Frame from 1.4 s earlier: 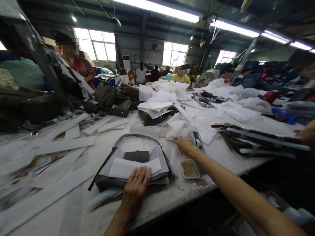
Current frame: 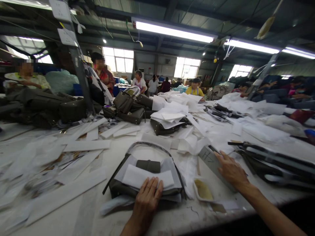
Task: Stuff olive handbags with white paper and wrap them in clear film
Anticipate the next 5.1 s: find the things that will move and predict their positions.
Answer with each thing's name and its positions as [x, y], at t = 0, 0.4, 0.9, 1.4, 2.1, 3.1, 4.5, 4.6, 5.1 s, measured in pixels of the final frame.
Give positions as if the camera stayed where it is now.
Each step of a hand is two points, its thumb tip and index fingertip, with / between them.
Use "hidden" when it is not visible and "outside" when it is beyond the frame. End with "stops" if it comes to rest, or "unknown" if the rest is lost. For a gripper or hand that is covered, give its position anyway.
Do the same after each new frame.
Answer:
small plastic tray with yellow contents: [203, 190] [203, 190] [203, 190] [206, 188] [222, 184] stops
translucent film strip: hidden hidden hidden hidden hidden [196, 190] [195, 186] [194, 189] outside
right hand: [222, 165]/[214, 153] [195, 163]/[195, 158] [197, 153]/[199, 155] [194, 192]/[190, 168] [182, 170]/[176, 162] [188, 178]/[186, 178] [200, 220]/[195, 223] [197, 221]/[192, 223] outside

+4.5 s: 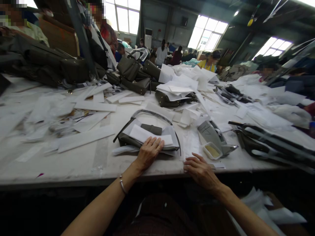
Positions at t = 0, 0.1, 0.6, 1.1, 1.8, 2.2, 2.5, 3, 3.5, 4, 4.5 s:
olive handbag with white paper padding: [149, 138] [149, 138] [149, 138] [149, 138] [147, 135] [146, 132] [144, 131] [146, 135] [148, 136] stops
translucent film strip: [190, 148] [189, 149] [152, 210] [167, 145] [165, 132] [164, 134] [164, 136] [164, 139] [164, 147] [167, 153] [165, 138]
left hand: [160, 148]/[164, 142] [160, 148]/[164, 142] [160, 149]/[164, 143] [157, 147]/[162, 139] [153, 143]/[161, 136] [143, 144]/[154, 132] [143, 142]/[153, 130] [155, 142]/[160, 134] [159, 146]/[165, 138] [160, 147]/[165, 140] [156, 150]/[162, 139]
right hand: [188, 169]/[184, 170] [186, 168]/[182, 169] [141, 198]/[142, 201] [163, 118]/[164, 120] [178, 111]/[178, 110] unknown

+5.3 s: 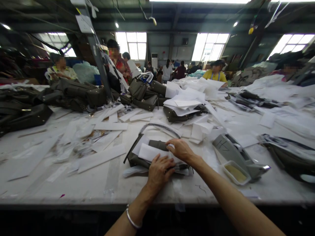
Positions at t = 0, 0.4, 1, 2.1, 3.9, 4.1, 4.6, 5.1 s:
left hand: [175, 170]/[177, 165] [176, 171]/[178, 165] [176, 171]/[178, 166] [176, 170]/[177, 167] [178, 171]/[174, 168] [175, 166]/[174, 167] [173, 162]/[173, 165] [172, 165]/[175, 166]
right hand: [169, 148]/[167, 146] [171, 149]/[168, 145] [180, 157]/[176, 155] [183, 187]/[181, 188] unknown

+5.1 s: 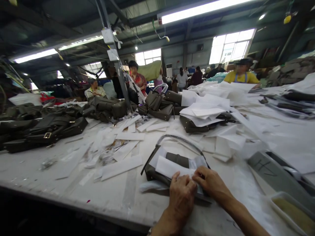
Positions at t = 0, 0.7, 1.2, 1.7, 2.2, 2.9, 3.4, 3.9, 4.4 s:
translucent film strip: [195, 168] [195, 167] [196, 169] [195, 170] [200, 173] [201, 174] [199, 172] [197, 173] [193, 170]
left hand: [192, 184]/[195, 186] [200, 196]/[200, 187] [200, 194]/[201, 184] [198, 192]/[201, 186] [198, 193]/[200, 184] [199, 192]/[200, 184] [199, 193]/[201, 184] [201, 197]/[202, 186] [199, 194]/[200, 184]
right hand: [194, 175]/[196, 179] [193, 175]/[195, 177] [194, 172]/[195, 175] [198, 171]/[196, 169] [298, 176]/[294, 174] outside outside outside [199, 177]/[199, 178]

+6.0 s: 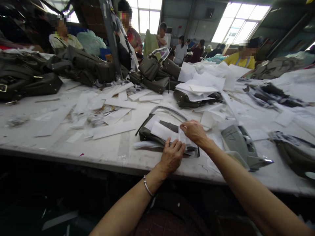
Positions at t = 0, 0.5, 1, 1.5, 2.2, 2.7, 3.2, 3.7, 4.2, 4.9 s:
left hand: [183, 151]/[186, 145] [182, 153]/[184, 145] [158, 134]/[157, 124] [162, 139]/[157, 129] [158, 138]/[157, 132] [161, 141]/[159, 136] [153, 147]/[159, 140] [154, 157]/[157, 139] [152, 144]/[158, 139] [151, 148]/[157, 141]
right hand: [182, 128]/[180, 130] [179, 133]/[176, 131] [170, 144]/[170, 133] [163, 140]/[162, 131] [159, 148]/[160, 133] [158, 148]/[157, 134] [158, 145]/[157, 136] [160, 145]/[156, 137] [162, 148]/[156, 138] [163, 145]/[156, 139]

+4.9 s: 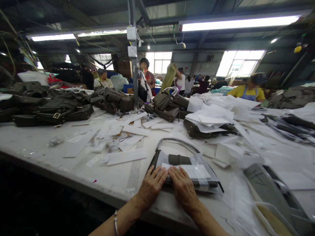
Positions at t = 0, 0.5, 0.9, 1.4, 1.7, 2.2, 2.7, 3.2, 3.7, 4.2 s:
left hand: [162, 182]/[169, 173] [163, 180]/[168, 172] [164, 181]/[169, 172] [165, 176]/[168, 170] [165, 179]/[169, 173] [162, 180]/[169, 172] [159, 178]/[168, 172] [157, 178]/[167, 171] [159, 178]/[168, 171] [160, 178]/[170, 170]
right hand: [176, 179]/[167, 171] [171, 182]/[167, 171] [172, 182]/[168, 171] [173, 182]/[169, 168] [176, 184]/[172, 171] [184, 189]/[182, 169] [189, 166]/[192, 157] [188, 173]/[193, 162] [181, 185]/[180, 170] [272, 225]/[270, 217]

